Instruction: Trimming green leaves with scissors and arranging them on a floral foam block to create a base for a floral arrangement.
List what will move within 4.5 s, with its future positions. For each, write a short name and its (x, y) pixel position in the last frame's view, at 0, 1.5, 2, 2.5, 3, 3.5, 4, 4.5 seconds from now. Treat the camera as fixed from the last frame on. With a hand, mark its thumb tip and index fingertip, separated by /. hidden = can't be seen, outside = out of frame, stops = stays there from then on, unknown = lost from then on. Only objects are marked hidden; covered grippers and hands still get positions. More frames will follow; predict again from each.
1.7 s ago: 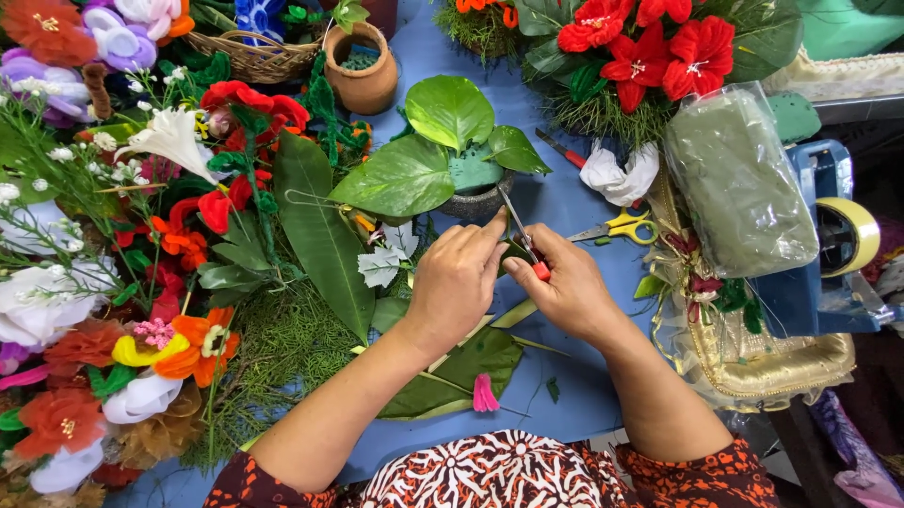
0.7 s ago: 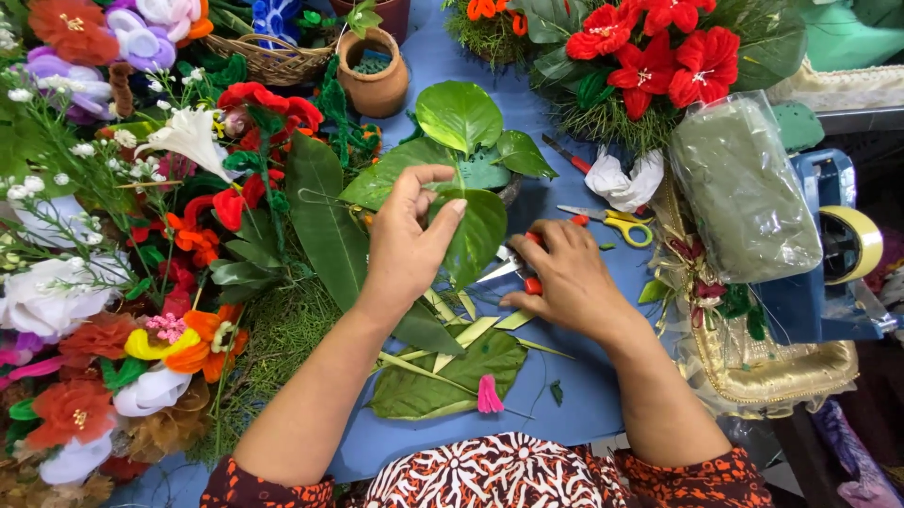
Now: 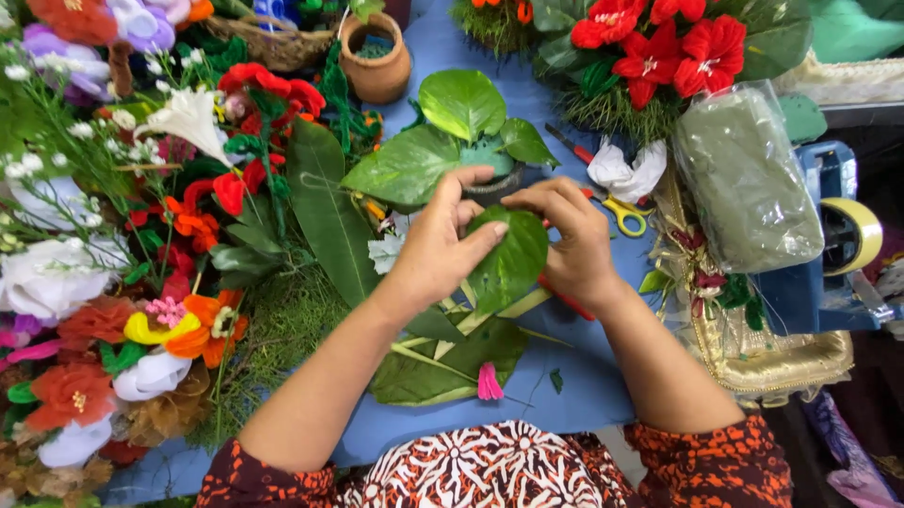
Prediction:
green leaf with small holes: (508, 258) (531, 200) (491, 216) (489, 214) (490, 213) (490, 208) stops
left hand: (497, 229)/(487, 172) (377, 162)/(386, 135) (452, 218)/(460, 199) (461, 223)/(466, 213) (474, 234)/(480, 231) (474, 234)/(482, 230) (476, 227)/(485, 209) (476, 224)/(484, 206)
right hand: (499, 229)/(504, 200) (519, 162)/(522, 150) (478, 182)/(482, 176) (484, 180)/(481, 171) (480, 173)/(482, 169) (480, 171)/(479, 167) (479, 172)/(479, 168) (482, 172)/(478, 160)

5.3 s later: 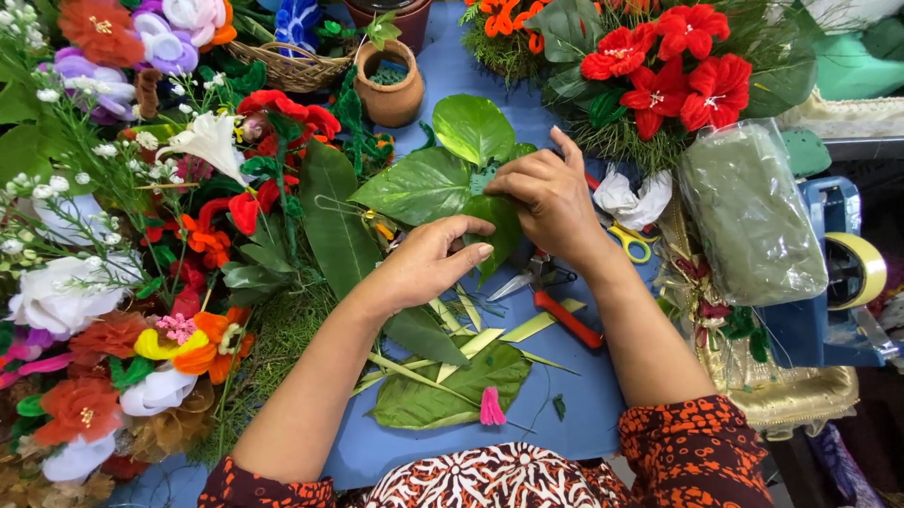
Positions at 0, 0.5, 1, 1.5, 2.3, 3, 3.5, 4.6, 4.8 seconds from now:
small dark green leaf: (523, 150) (523, 150) (523, 150) (523, 150) (523, 150) (523, 150) (528, 167) (525, 179) (526, 185)
left hand: (483, 245)/(491, 227) (486, 242)/(491, 224) (486, 243)/(492, 224) (479, 240)/(488, 222) (490, 262)/(497, 231) (483, 255)/(487, 224) (464, 258)/(461, 255) (460, 263)/(457, 247) (453, 252)/(445, 239)
right hand: (500, 191)/(489, 191) (502, 187)/(488, 196) (505, 188)/(490, 189) (497, 184)/(487, 194) (515, 187)/(506, 181) (488, 201)/(490, 200) (546, 165)/(532, 152) (532, 169)/(527, 144) (531, 178)/(532, 145)

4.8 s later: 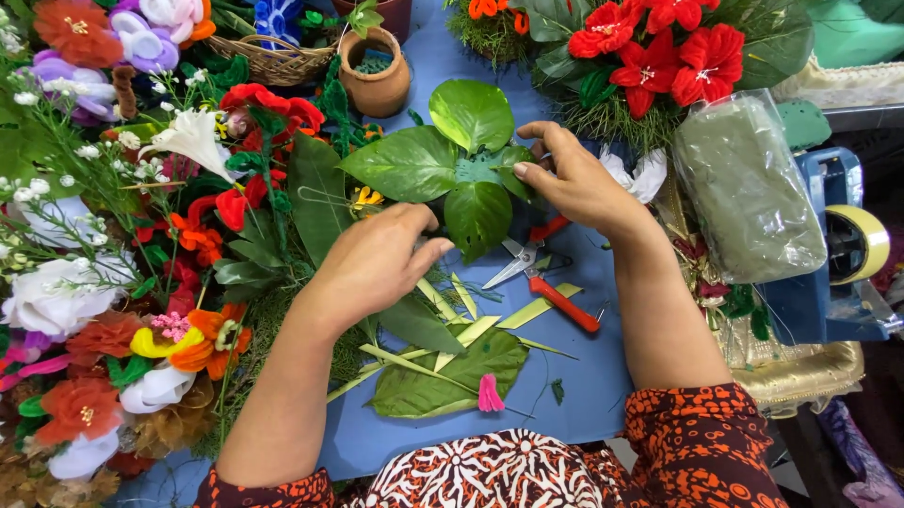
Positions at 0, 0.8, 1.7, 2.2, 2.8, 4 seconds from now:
small dark green leaf: (517, 171) (524, 176) (528, 183) (552, 181) (524, 251) (524, 251)
large yellow-green leaf: (470, 114) (470, 114) (470, 114) (470, 114) (470, 114) (514, 57)
left hand: (442, 240)/(435, 228) (445, 244)/(436, 215) (485, 234)/(480, 178) (481, 235)/(479, 178) (477, 232)/(473, 184) (471, 242)/(477, 180)
right hand: (521, 164)/(521, 129) (521, 167)/(528, 144) (515, 170)/(518, 134) (538, 166)/(540, 131) (527, 164)/(523, 157) (483, 104)/(500, 74)

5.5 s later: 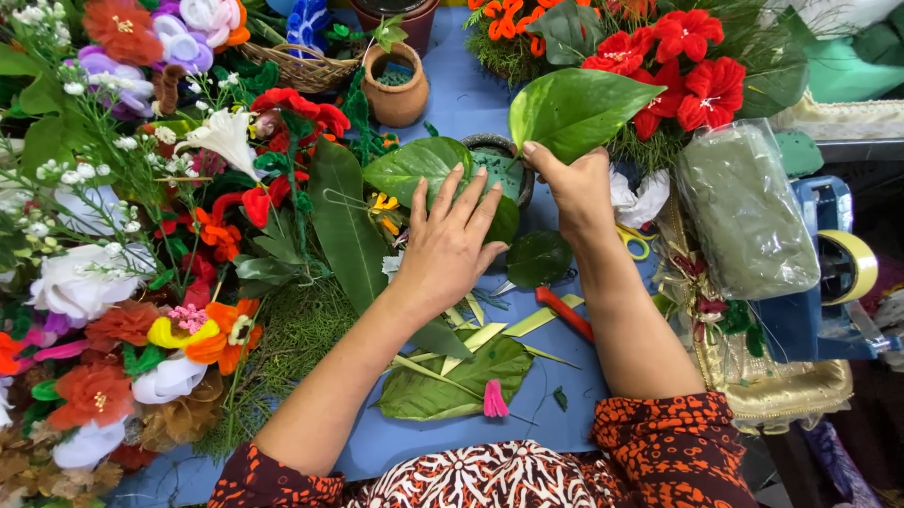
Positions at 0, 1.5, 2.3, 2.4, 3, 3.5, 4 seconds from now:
large yellow-green leaf: (576, 111) (589, 145) (586, 146) (586, 145) (585, 147) (581, 151) (580, 154)
dark pot with floral foam: (496, 172) (515, 182) (511, 174) (509, 171) stops
left hand: (504, 246)/(498, 188) (511, 170)/(514, 178) (508, 171)/(514, 153) (498, 177)/(502, 149) (478, 189)/(485, 157) stops
right hand: (525, 139)/(539, 134) (528, 162)/(550, 150) (523, 165)/(547, 150) (524, 163)/(546, 149) (522, 162)/(550, 148) (518, 167)/(545, 151) (528, 165)/(553, 156)

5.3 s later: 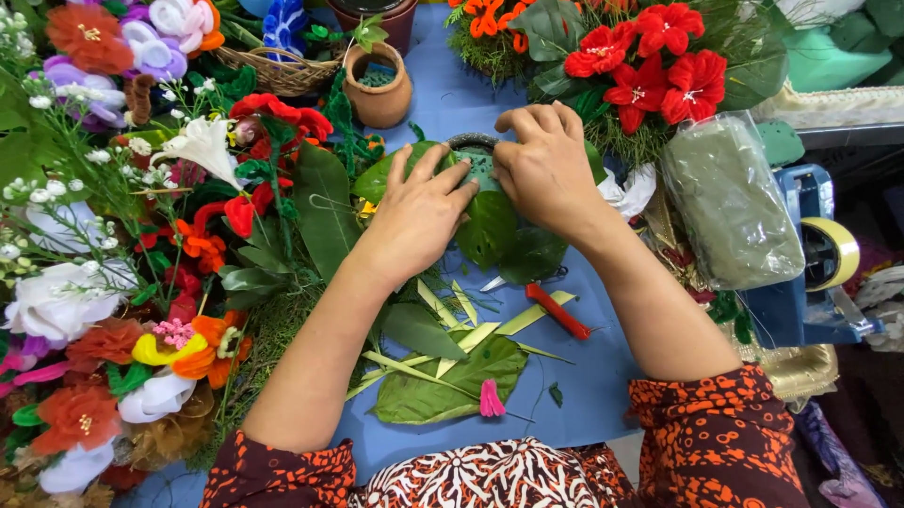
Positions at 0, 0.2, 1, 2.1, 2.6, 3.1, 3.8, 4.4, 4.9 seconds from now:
small dark green leaf: (533, 255) (533, 255) (533, 255) (549, 247) (524, 156) (497, 110) (494, 83) stops
large yellow-green leaf: (593, 161) (593, 161) (532, 188) stops
left hand: (464, 218)/(474, 186) (464, 219)/(474, 185) (479, 216)/(495, 176) (504, 245)/(511, 208) (485, 192)/(491, 184) (461, 160)/(466, 145) (493, 234)/(484, 208) (490, 243)/(487, 189) (489, 246)/(485, 190)
right hand: (498, 166)/(508, 166) (496, 167)/(505, 166) (520, 144)/(514, 132) (565, 238)/(564, 234) (559, 162)/(579, 76) (491, 177)/(489, 160) (488, 134)/(491, 123) stops

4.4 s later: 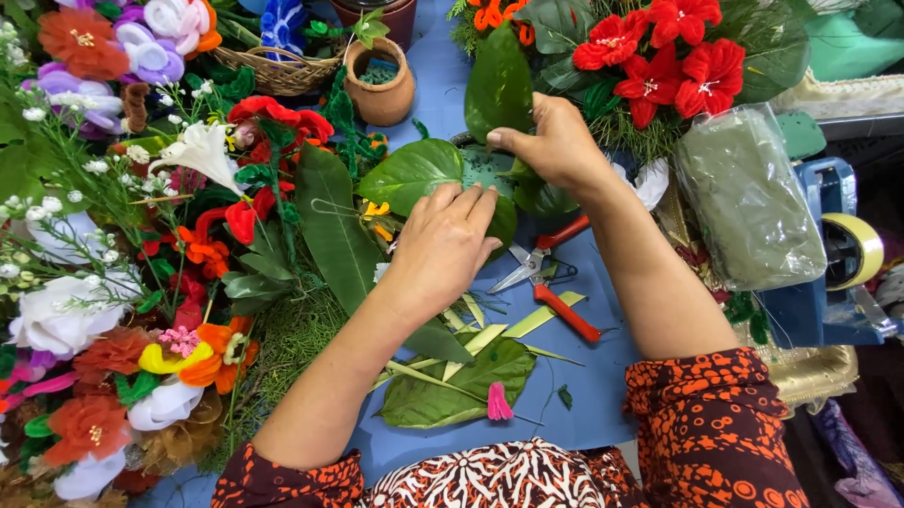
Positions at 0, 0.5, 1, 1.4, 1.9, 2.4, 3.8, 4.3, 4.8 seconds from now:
small dark green leaf: (499, 86) (500, 86) (496, 88) (498, 90) (497, 90) (497, 89) (501, 99) (496, 104) (489, 121)
right hand: (491, 136)/(493, 123) (491, 136)/(494, 127) (487, 136)/(492, 135) (490, 139)/(492, 125) (485, 146)/(492, 135) (486, 146)/(492, 137) (483, 143)/(490, 131) (480, 150)/(487, 137) (475, 160)/(482, 147)

